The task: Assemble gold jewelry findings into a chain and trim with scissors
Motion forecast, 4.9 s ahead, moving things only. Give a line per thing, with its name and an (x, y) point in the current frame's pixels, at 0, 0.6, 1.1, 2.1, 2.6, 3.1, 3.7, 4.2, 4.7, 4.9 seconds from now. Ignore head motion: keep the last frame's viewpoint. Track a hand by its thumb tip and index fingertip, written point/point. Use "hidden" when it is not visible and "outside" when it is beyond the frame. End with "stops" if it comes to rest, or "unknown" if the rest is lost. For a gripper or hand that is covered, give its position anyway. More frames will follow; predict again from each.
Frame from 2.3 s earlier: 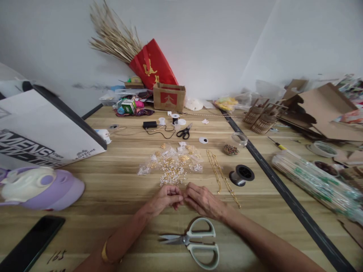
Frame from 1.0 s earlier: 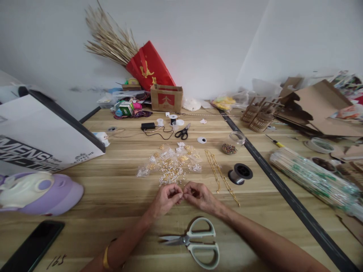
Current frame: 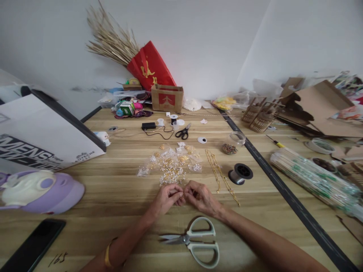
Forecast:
left hand: (187, 194)/(183, 196) (182, 190)/(180, 194) (177, 185)/(176, 188) (177, 188)/(178, 192) (178, 184)/(179, 188) (186, 200)/(179, 197) (184, 196)/(182, 199) (180, 197)/(181, 203) (176, 195)/(178, 201) (178, 194)/(177, 200)
right hand: (185, 195)/(186, 198) (186, 193)/(187, 196) (186, 195)/(186, 199) (185, 192)/(183, 198) (188, 191)/(188, 197) (190, 189)/(190, 194) (190, 189)/(190, 194) (190, 188)/(190, 194) (186, 193)/(187, 199) (187, 191)/(188, 196)

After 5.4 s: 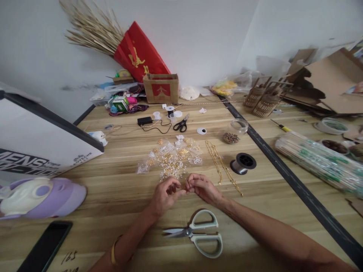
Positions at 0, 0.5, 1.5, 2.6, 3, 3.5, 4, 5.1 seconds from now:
left hand: (184, 191)/(180, 189) (182, 189)/(181, 194) (187, 196)/(183, 196) (181, 193)/(183, 198) (180, 185)/(182, 184) (185, 190)/(183, 190) (184, 188)/(183, 191) (187, 195)/(183, 190)

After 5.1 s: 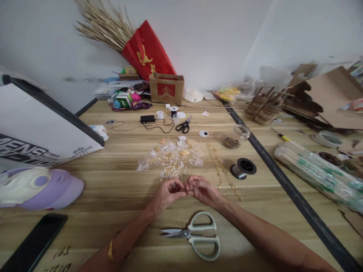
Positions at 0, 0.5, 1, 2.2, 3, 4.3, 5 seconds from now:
small gold jewelry piece on thread: (187, 192) (187, 191) (185, 191) (183, 189) (181, 187) (181, 191) (181, 193)
left hand: (189, 195)/(184, 190) (188, 194)/(185, 192) (184, 193)/(186, 195) (179, 189)/(180, 194) (180, 183)/(177, 186) (180, 191)/(180, 193) (177, 194)/(179, 195)
right hand: (190, 183)/(192, 187) (191, 183)/(191, 186) (190, 182)/(191, 186) (188, 187)/(189, 190) (189, 184)/(189, 188) (185, 192)/(183, 196) (185, 196)/(183, 201)

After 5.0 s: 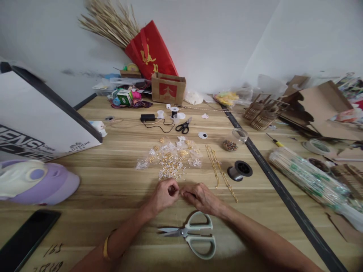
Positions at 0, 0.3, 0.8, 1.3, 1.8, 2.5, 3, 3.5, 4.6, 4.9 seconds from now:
large cream-handled scissors: (188, 233) (188, 233) (188, 233) (188, 233) (188, 233) (188, 233) (190, 233) (201, 216) (189, 199) (189, 198)
small gold jewelry piece on thread: (180, 192) (180, 192) (179, 195) (183, 192) (182, 194) (177, 186) (174, 181) (171, 179) (177, 183) (177, 184)
left hand: (176, 193)/(177, 194) (176, 192)/(177, 193) (182, 197)/(180, 197) (184, 196)/(181, 195) (185, 198)/(180, 195) (178, 187)/(178, 183) (175, 184)/(174, 179) (172, 179)/(169, 176) (178, 186)/(176, 184) (179, 187)/(177, 185)
right hand: (184, 195)/(181, 200) (185, 195)/(183, 200) (181, 198)/(184, 196) (184, 192)/(185, 196) (184, 190)/(186, 198) (194, 228)/(191, 223) (201, 241)/(187, 233) (212, 242)/(192, 213) (185, 214)/(182, 191) (186, 212)/(184, 191)

